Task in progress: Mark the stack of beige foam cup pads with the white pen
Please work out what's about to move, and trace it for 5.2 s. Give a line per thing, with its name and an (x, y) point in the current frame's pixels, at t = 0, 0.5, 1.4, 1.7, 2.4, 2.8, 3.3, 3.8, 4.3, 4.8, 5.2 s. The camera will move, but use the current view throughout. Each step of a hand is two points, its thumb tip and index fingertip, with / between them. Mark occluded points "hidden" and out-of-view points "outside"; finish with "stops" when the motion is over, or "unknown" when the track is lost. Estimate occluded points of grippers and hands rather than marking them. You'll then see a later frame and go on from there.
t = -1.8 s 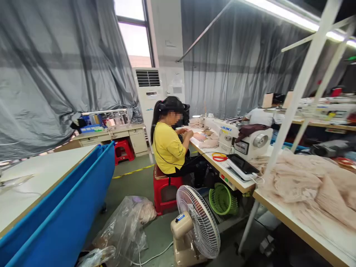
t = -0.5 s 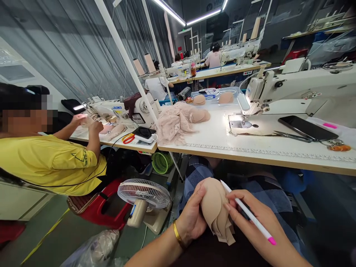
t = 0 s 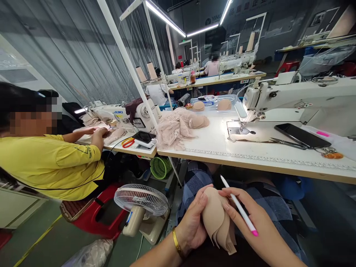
stack of beige foam cup pads: (217, 219) (217, 218) (208, 204) (212, 207) (217, 213) (215, 214) (220, 220) (217, 217) (216, 213) (215, 215) (216, 217)
white pen with pink end: (239, 205) (242, 219) (245, 220) (244, 217) (245, 214) (250, 203) (246, 203) (252, 224) (238, 223) (275, 210) (265, 207)
left hand: (206, 194)/(210, 187) (204, 193)/(210, 189) (189, 182)/(198, 180) (193, 183)/(202, 183) (201, 191)/(209, 189) (194, 185)/(213, 188) (199, 189)/(214, 190) (195, 188)/(213, 189) (197, 192)/(211, 186) (193, 199)/(210, 186) (195, 199)/(213, 194)
right hand: (226, 205)/(223, 194) (225, 210)/(226, 208) (228, 216)/(230, 215) (227, 213)/(229, 211) (225, 203)/(229, 203) (235, 200)/(237, 187) (233, 202)/(231, 186) (232, 218)/(232, 208) (224, 213)/(226, 214) (261, 197)/(255, 212) (256, 197)/(250, 217)

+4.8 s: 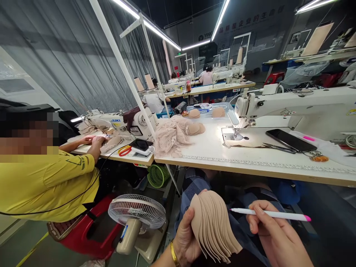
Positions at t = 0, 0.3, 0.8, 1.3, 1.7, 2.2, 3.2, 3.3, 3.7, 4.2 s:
white pen with pink end: (270, 214) (261, 212) (269, 222) (270, 222) (271, 222) (277, 228) (265, 223) (270, 224) (262, 223) (265, 228)
left hand: (191, 207)/(207, 193) (193, 207)/(211, 201) (192, 205)/(213, 207) (192, 205)/(212, 206) (193, 206)/(210, 200) (193, 207)/(212, 206) (196, 207)/(209, 199) (195, 207)/(211, 201) stops
right hand: (256, 202)/(252, 218) (251, 202)/(247, 223) (254, 213)/(246, 224) unknown

